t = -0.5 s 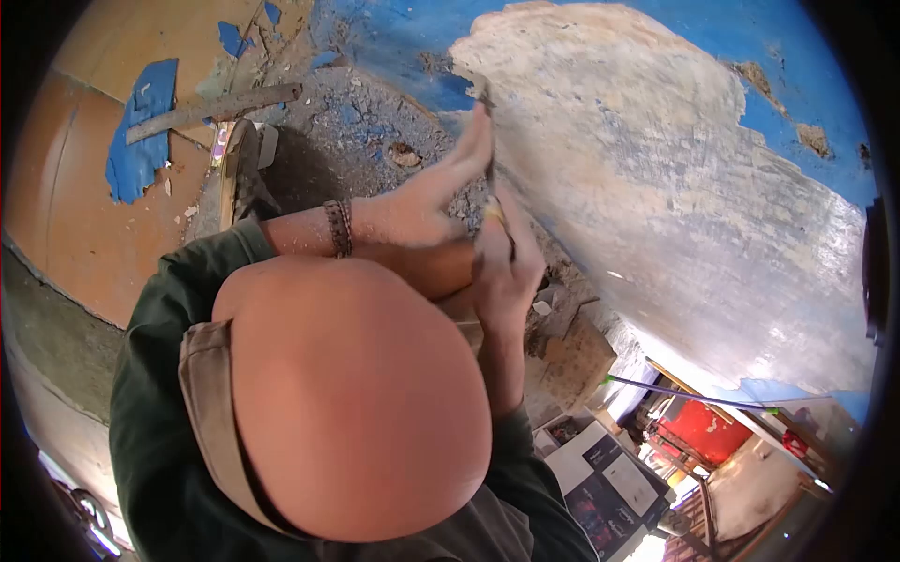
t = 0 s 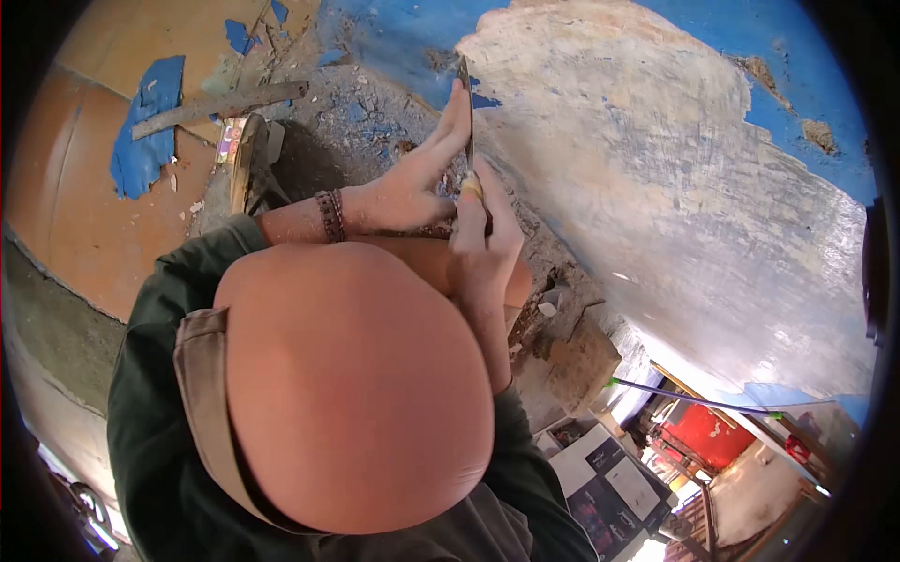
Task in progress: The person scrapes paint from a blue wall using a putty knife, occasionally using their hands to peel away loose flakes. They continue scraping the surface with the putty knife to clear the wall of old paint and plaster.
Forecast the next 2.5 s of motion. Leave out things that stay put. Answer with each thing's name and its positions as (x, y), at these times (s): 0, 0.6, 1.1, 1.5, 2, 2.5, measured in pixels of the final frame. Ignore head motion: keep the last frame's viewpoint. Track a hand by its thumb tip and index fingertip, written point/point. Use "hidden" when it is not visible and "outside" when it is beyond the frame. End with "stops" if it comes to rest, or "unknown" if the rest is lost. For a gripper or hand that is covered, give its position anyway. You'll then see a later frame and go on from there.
putty knife with yellowish handle: (470, 148) (471, 145) (531, 184) (495, 159) (514, 175) (481, 139)
left hand: (460, 193)/(478, 87) (458, 193)/(477, 88) (487, 220)/(521, 113) (470, 197)/(503, 86) (473, 200)/(517, 97) (472, 179)/(499, 70)
right hand: (476, 192)/(484, 166) (484, 190)/(491, 159) (516, 212)/(525, 180) (501, 214)/(510, 179) (510, 217)/(515, 184) (496, 193)/(499, 157)

